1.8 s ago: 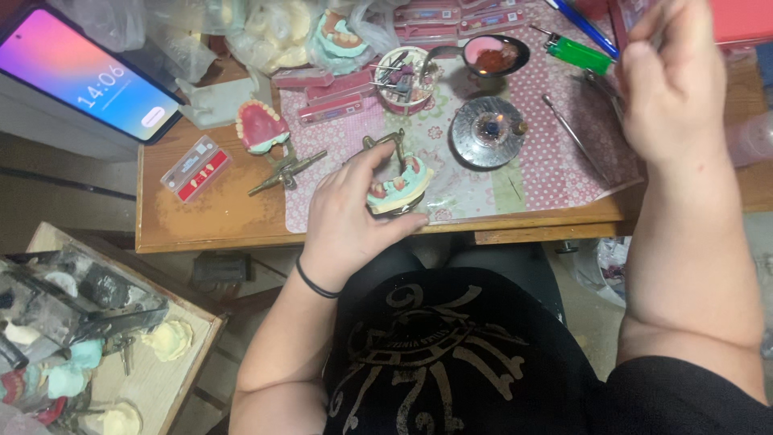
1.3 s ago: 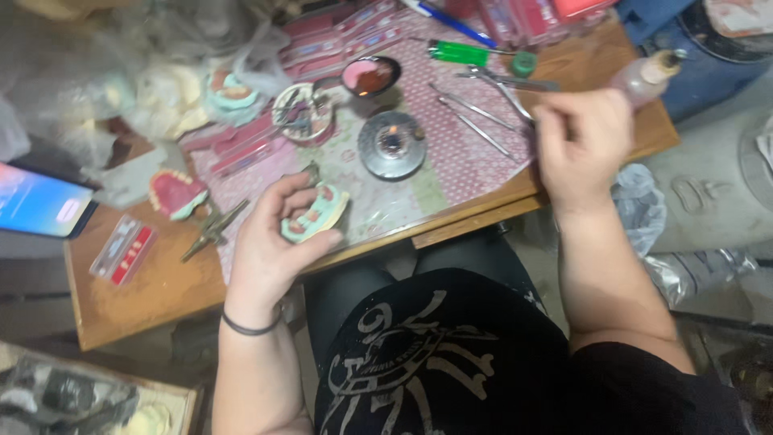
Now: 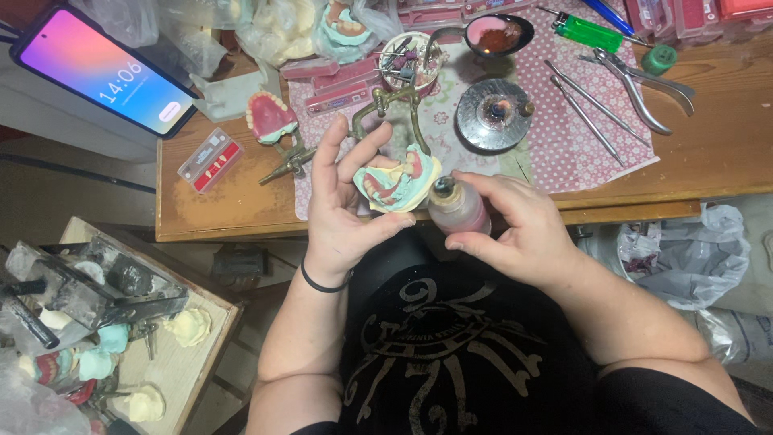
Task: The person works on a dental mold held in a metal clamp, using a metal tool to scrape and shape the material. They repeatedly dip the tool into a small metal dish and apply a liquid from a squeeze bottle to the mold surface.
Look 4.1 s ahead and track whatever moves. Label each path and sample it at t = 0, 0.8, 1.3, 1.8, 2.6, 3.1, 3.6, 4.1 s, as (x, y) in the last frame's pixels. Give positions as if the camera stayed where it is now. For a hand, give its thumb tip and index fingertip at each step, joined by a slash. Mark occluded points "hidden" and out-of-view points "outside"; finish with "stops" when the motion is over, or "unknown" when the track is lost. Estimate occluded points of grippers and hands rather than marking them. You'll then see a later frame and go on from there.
dental mold in brass clamp: (396, 163) (386, 159) (387, 173) (386, 173) (385, 157) (385, 160) (382, 158) (376, 151)
squeeze bottle with pink liquid: (459, 208) (467, 199) (480, 184) (478, 184) (456, 213) (464, 192) (459, 204) (454, 208)
left hand: (409, 224)/(341, 123) (405, 214)/(351, 139) (404, 219)/(365, 144) (414, 222)/(321, 140) (403, 200)/(340, 123) (399, 206)/(332, 123) (406, 203)/(331, 123) (402, 188)/(332, 140)
right hand: (448, 244)/(458, 177) (457, 234)/(469, 171) (473, 214)/(483, 161) (469, 216)/(479, 161) (439, 236)/(449, 182) (443, 219)/(462, 160) (438, 230)/(453, 174) (432, 235)/(446, 178)

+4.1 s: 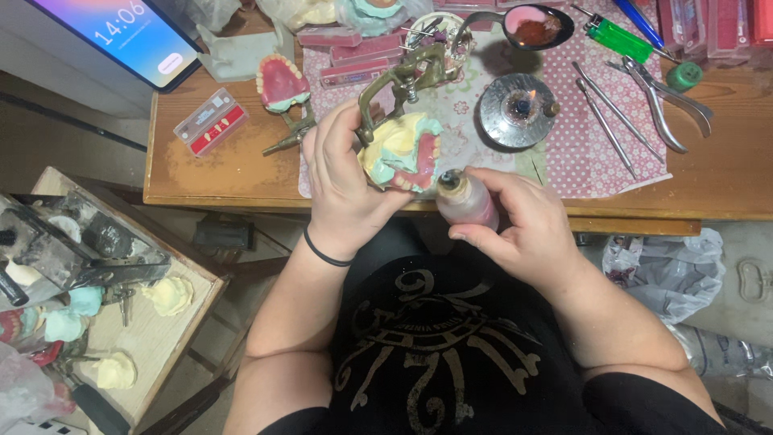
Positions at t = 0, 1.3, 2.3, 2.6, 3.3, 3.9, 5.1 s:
dental mold in brass clamp: (401, 133) (393, 124) (394, 124) (386, 127) (401, 135) (396, 133) (412, 138)
squeeze bottle with pink liquid: (465, 202) (466, 200) (476, 189) (486, 187) (488, 183) (525, 180) (561, 170)
left hand: (422, 175)/(358, 115) (418, 175)/(348, 95) (415, 171)/(345, 97) (405, 170)/(363, 107) (417, 185)/(364, 101) (415, 189)/(362, 92) (397, 195)/(373, 105)
right hand: (448, 227)/(469, 170) (447, 230)/(468, 168) (462, 225)/(486, 160) (472, 223)/(499, 158) (473, 221)/(498, 156) (510, 215)/(533, 157) (546, 198)/(575, 149)

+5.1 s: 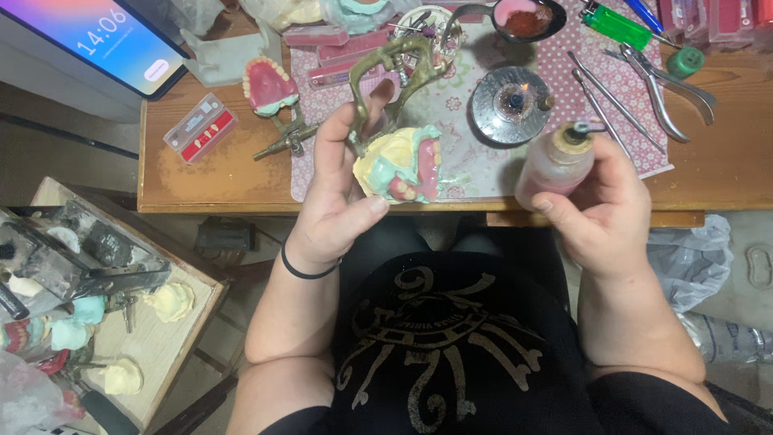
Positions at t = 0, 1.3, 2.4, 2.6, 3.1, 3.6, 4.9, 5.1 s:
dental mold in brass clamp: (397, 140) (410, 74) (421, 93) (418, 93) (421, 94) (420, 94) (418, 101) (417, 102)
squeeze bottle with pink liquid: (554, 168) outside stops
metal wax spatula: (603, 118) (607, 108) (634, 56) (622, 37) (646, 52) (619, 31) (525, 121) (527, 115)
left hand: (385, 199)/(356, 107) (396, 117)/(372, 34) (408, 127)/(394, 56) (406, 128)/(392, 56) (407, 130)/(393, 59) (408, 128)/(393, 58) (405, 138)/(395, 56) (405, 140)/(395, 58)
right hand: (541, 196)/(570, 143) (615, 147)/(611, 133) (651, 60)/(632, 55) (641, 34)/(630, 35) (667, 50)/(657, 51) (640, 32)/(627, 34) (544, 138)/(534, 131) (547, 133)/(537, 127)

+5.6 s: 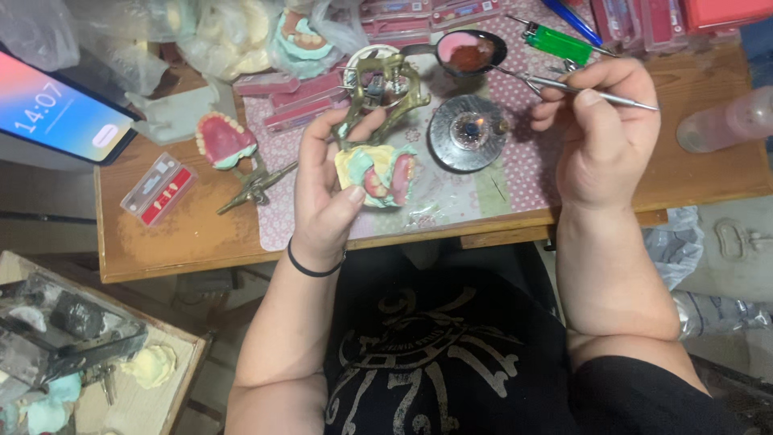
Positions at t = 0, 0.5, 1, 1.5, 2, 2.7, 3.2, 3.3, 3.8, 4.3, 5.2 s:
dental mold in brass clamp: (377, 153) (387, 151) (387, 147) (376, 154) (370, 158) (358, 163) (350, 168) (348, 169) (343, 161) (356, 167) (358, 169)
squeeze bottle with pink liquid: (727, 122) (727, 122) (727, 122) (561, 164) (454, 210) (504, 196) (521, 184) (520, 185) (516, 191) (476, 212) (526, 176)
metal wax spatula: (575, 89) (586, 147) (556, 163) stops
left hand: (361, 188)/(350, 116) (370, 189)/(353, 116) (376, 190)/(354, 110) (359, 191)/(335, 109) (355, 196)/(337, 111) (334, 204)/(321, 115) (319, 209)/(317, 122) (317, 209)/(317, 122) (328, 211)/(303, 124) (387, 215)/(301, 124) (381, 218)/(308, 126)
right hand: (583, 91)/(584, 81) (574, 150)/(572, 149) (721, 126)/outside (544, 194)/(588, 147) (439, 248)/(452, 187) (499, 225)/(513, 175) (516, 212)/(517, 167) (515, 214)/(517, 167) (511, 222)/(516, 170) (460, 255)/(484, 192) (503, 213)/(547, 160)

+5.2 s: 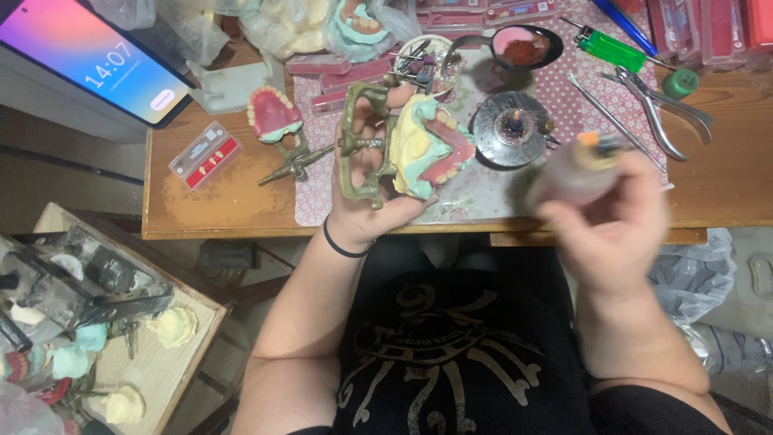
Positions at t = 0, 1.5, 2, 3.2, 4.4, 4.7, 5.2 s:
dental mold in brass clamp: (414, 147) (429, 134) (426, 134) (426, 136) (434, 137) stops
squeeze bottle with pink liquid: (574, 175) outside stops
metal wax spatula: (556, 143) (630, 159) (597, 143) (599, 149) (510, 197) (511, 206) (572, 184)
left hand: (429, 199)/(374, 100) (439, 191)/(400, 93) (432, 185)/(395, 91) (432, 184)/(403, 99) (443, 192)/(411, 93) stops
right hand: (549, 208)/(600, 159) (604, 154)/(603, 138) (603, 136)/(579, 130) (608, 142)/(582, 137) (502, 203)/(491, 187) (500, 212)/(489, 199) (580, 183)/(561, 175)

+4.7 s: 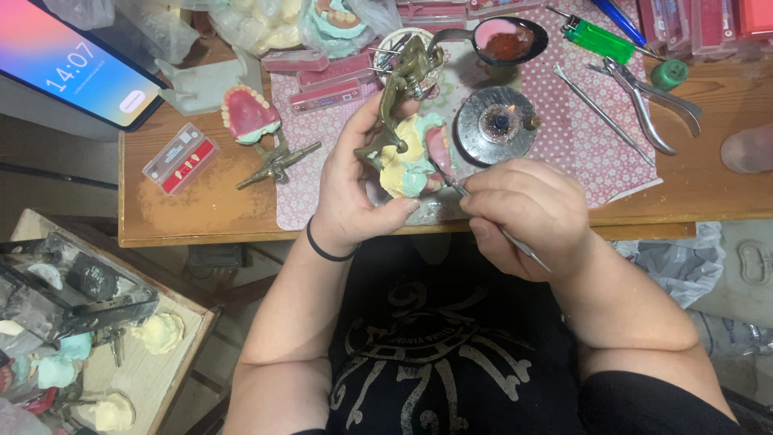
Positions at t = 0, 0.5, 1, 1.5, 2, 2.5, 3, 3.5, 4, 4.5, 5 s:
dental mold in brass clamp: (409, 140) (407, 142) (399, 143) (398, 141) (403, 138) (390, 137) (386, 143) (390, 147) stops
squeeze bottle with pink liquid: (749, 150) (749, 150) (749, 150) (749, 150) (749, 150) outside (520, 192) (487, 187) (465, 201) (469, 191) (459, 205)
metal wax spatula: (489, 211) (552, 187) (539, 183) (623, 146) (575, 155) (582, 159) stops
left hand: (420, 198)/(384, 94) (407, 202)/(383, 97) (399, 204)/(372, 102) (401, 206)/(371, 103) (417, 194)/(373, 100) (418, 189)/(349, 106) (423, 180)/(381, 109) (417, 184)/(348, 105) (392, 153)/(362, 98) (395, 174)/(349, 126) (417, 187)/(352, 125)
right hand: (476, 219)/(467, 205) (559, 187)/(541, 177) (547, 185)/(530, 175) (637, 164)/(615, 137) (587, 160)/(576, 158) outside (496, 228)/(543, 161) (463, 223)/(499, 157) (444, 235)/(472, 168) (451, 228)/(478, 160) (443, 243)/(463, 177)

